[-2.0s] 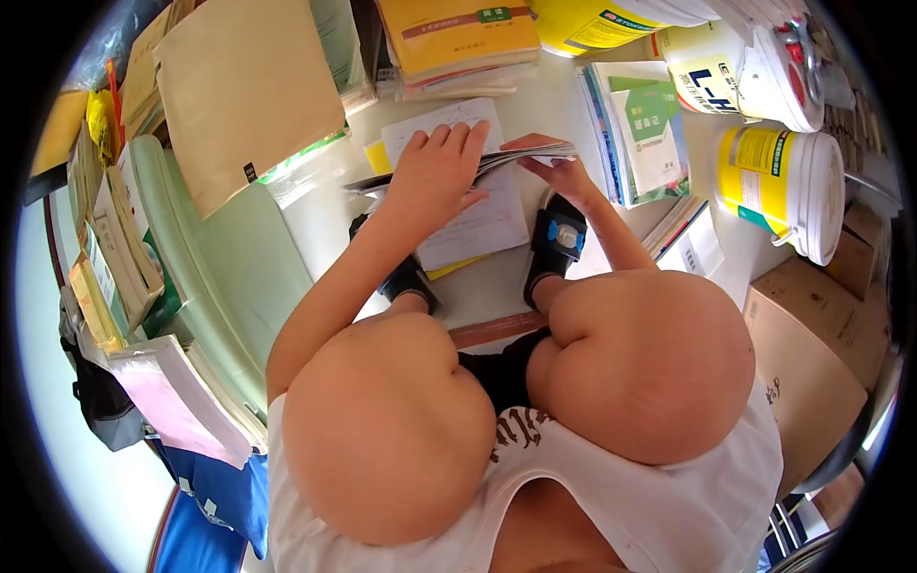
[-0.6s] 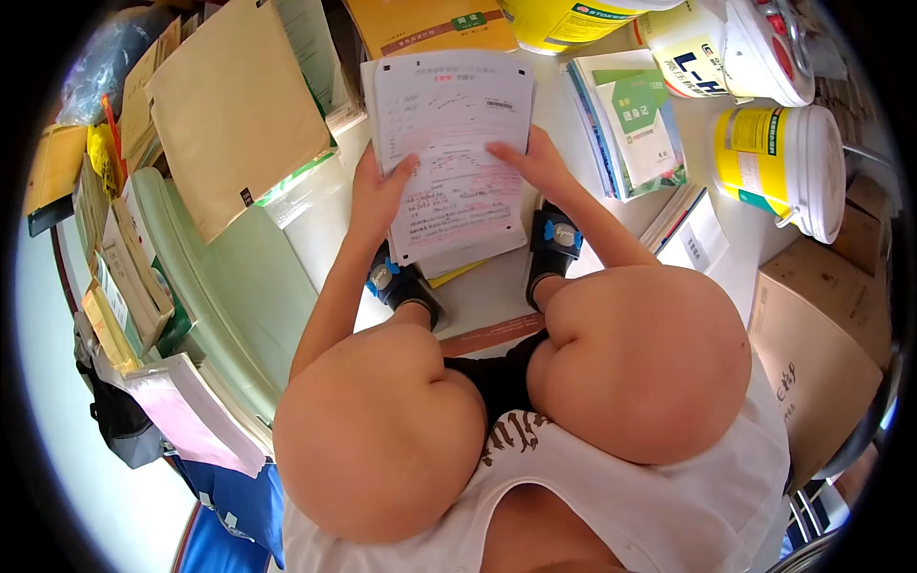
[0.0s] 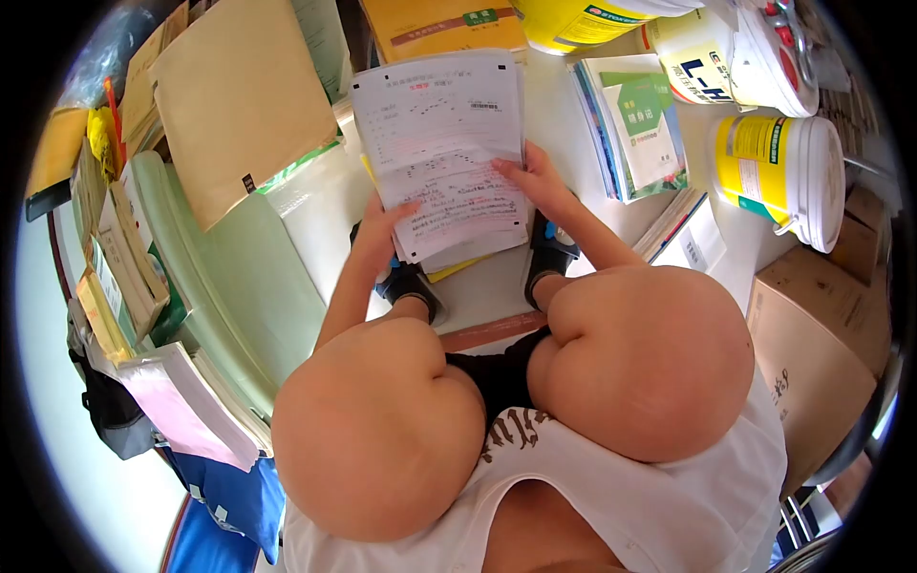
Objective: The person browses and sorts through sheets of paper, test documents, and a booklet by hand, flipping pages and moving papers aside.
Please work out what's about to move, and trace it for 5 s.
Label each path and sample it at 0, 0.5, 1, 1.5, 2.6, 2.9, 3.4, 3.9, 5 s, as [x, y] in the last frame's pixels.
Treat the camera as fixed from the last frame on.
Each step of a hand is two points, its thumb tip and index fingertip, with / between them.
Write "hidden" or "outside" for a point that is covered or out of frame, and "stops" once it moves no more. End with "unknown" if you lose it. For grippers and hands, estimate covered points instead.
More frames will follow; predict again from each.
stack of marked answer sheets: [444, 155] [458, 133] [449, 146] [437, 16] [434, 35] [434, 35] [434, 35] [434, 35] hidden
white worksheet with faint writing: [480, 251] [480, 251] [480, 251] [480, 251] [480, 251] [453, 191] [460, 190] [449, 179] [449, 49]
left hand: [418, 199]/[413, 182] [434, 176]/[418, 157] [420, 177]/[414, 164] [396, 23]/[388, 15] [423, 210]/[416, 189] [414, 204]/[403, 183] [414, 202]/[407, 189] [391, 190]/[389, 175] [402, 205]/[390, 187]
right hand: [495, 164]/[491, 147] [487, 154]/[488, 133] [477, 158]/[475, 143] [480, 1]/outside [497, 175]/[504, 167] [504, 170]/[514, 168] [504, 172]/[510, 155] [512, 168]/[509, 152] [504, 69]/[500, 44]

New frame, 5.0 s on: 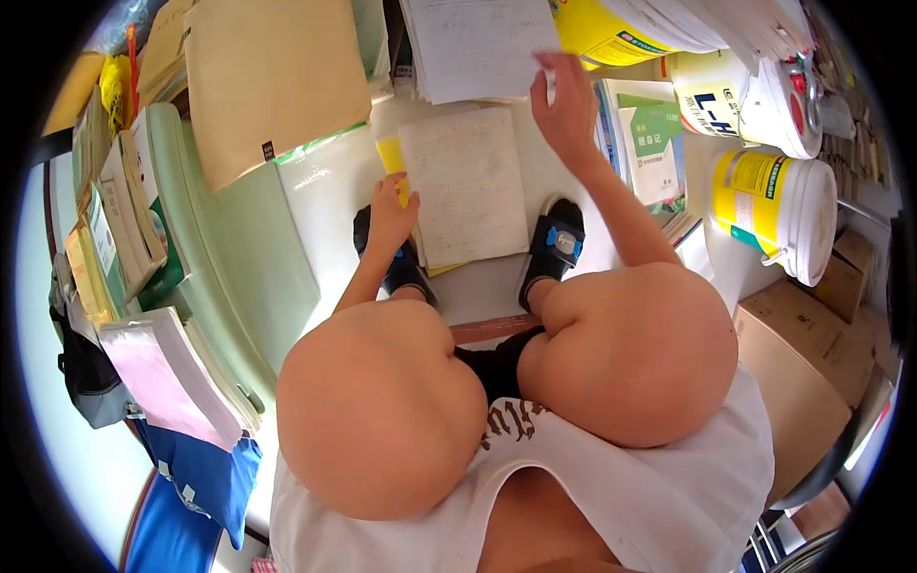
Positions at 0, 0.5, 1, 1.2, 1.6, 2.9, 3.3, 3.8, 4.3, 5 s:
cream handwritten sheets: [464, 186] [464, 186] [465, 188] [477, 194] [479, 194] [495, 5] [494, 46] stops
folded test paper with dense text: hidden hidden hidden hidden hidden [466, 186] [466, 186] [466, 186] [483, 176] [473, 182]
left hand: [413, 195]/[403, 176] [419, 200]/[412, 180] [424, 199]/[418, 185] [420, 198]/[416, 188] [442, 199]/[441, 187] [440, 19]/outside [453, 119]/[472, 110] [420, 212]/[427, 195] [426, 200]/[416, 181] [432, 189]/[433, 175]
right hand: [539, 78]/[540, 55] [513, 170]/[516, 149] [502, 174]/[512, 158] [514, 175]/[515, 163] [516, 176]/[513, 162] outside [538, 63]/[528, 42] [511, 179]/[516, 166] [537, 170]/[540, 168] [521, 174]/[521, 174]

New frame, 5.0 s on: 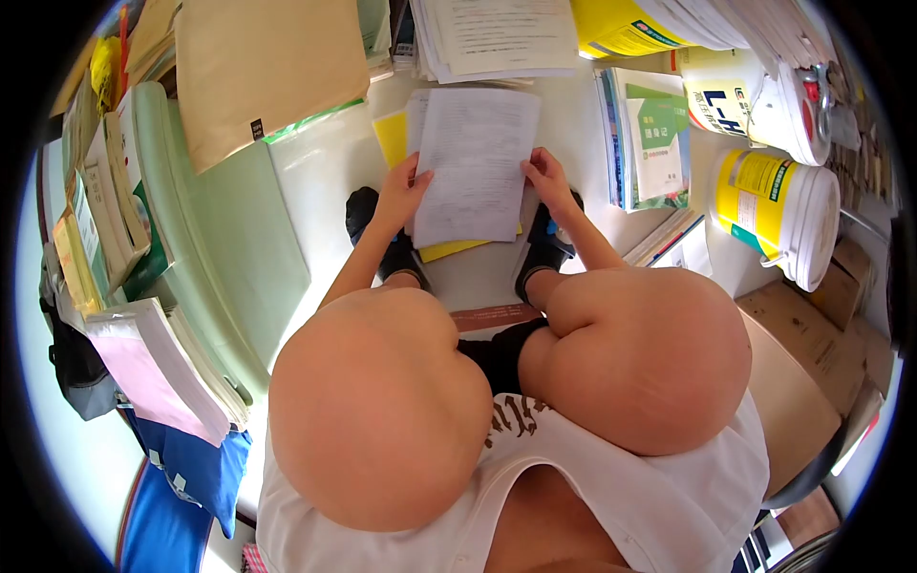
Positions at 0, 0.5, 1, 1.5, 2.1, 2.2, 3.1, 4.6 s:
folded test paper with dense text: [474, 166] [460, 174] hidden hidden [365, 160] [351, 160] [369, 158] [432, 183]
folded test paper with red marks: hidden hidden [466, 176] [455, 186] [458, 178] [468, 177] [434, 175] [638, 173]
left hand: [430, 173]/[432, 158] [419, 185]/[420, 162] [407, 177]/[417, 160] [432, 189]/[435, 172] [374, 171]/[373, 160] [356, 171]/[354, 163] [373, 172]/[375, 180] [377, 177]/[387, 174]
right hand: [523, 160]/[523, 160] [514, 160]/[505, 159] [518, 157]/[512, 158] [492, 169]/[485, 162] [537, 165]/[528, 155] [552, 161]/[546, 150] [478, 157]/[488, 129] [671, 171]/[677, 157]

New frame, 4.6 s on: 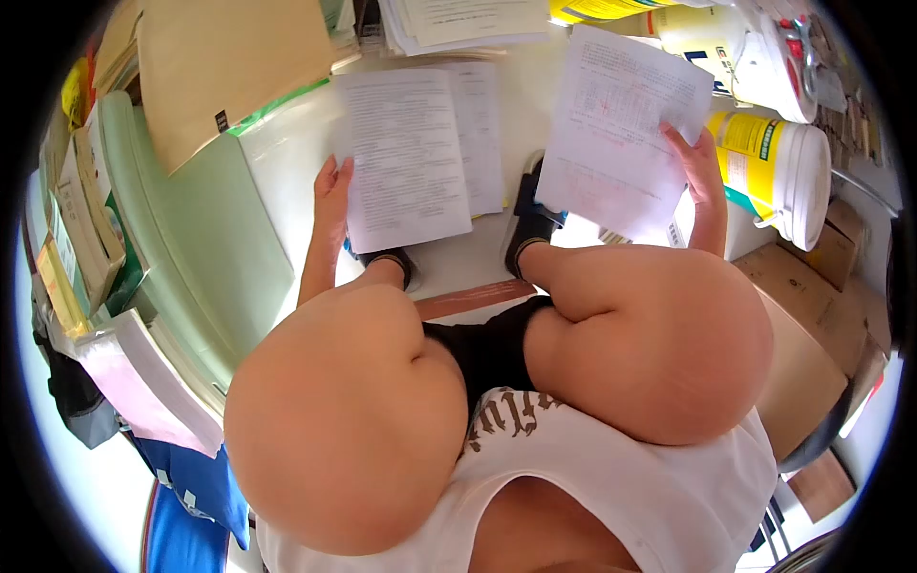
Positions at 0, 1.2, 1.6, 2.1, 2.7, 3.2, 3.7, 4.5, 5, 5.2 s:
folded test paper with dense text: [405, 158] [373, 149] [363, 138] [360, 144] [400, 139] [412, 117] [440, 101] [503, 105] [479, 132] [491, 135]
folded test paper with red marks: [623, 132] [555, 152] [510, 130] [517, 148] [590, 164] [590, 164] [590, 164] hidden hidden hidden
test booklet with China map: hidden hidden hidden [464, 163] [464, 163] [464, 163] [464, 163] [464, 163] [403, 141] [416, 151]
left hand: [350, 159]/[361, 156] [292, 155]/[322, 117] [320, 146]/[360, 110] [324, 145]/[366, 105] [335, 136]/[370, 99] [325, 136]/[345, 96] [343, 127]/[355, 109] [477, 89]/[470, 97] [386, 135]/[384, 139] [397, 136]/[392, 133]
right hand: [657, 128]/[662, 116] [575, 117]/[567, 101] [518, 116]/[506, 100] [532, 124]/[540, 106] [491, 94]/[469, 85] [492, 95]/[468, 80] [538, 80]/[513, 64] [494, 72]/[473, 70] [547, 94]/[535, 107] [555, 101]/[551, 112]

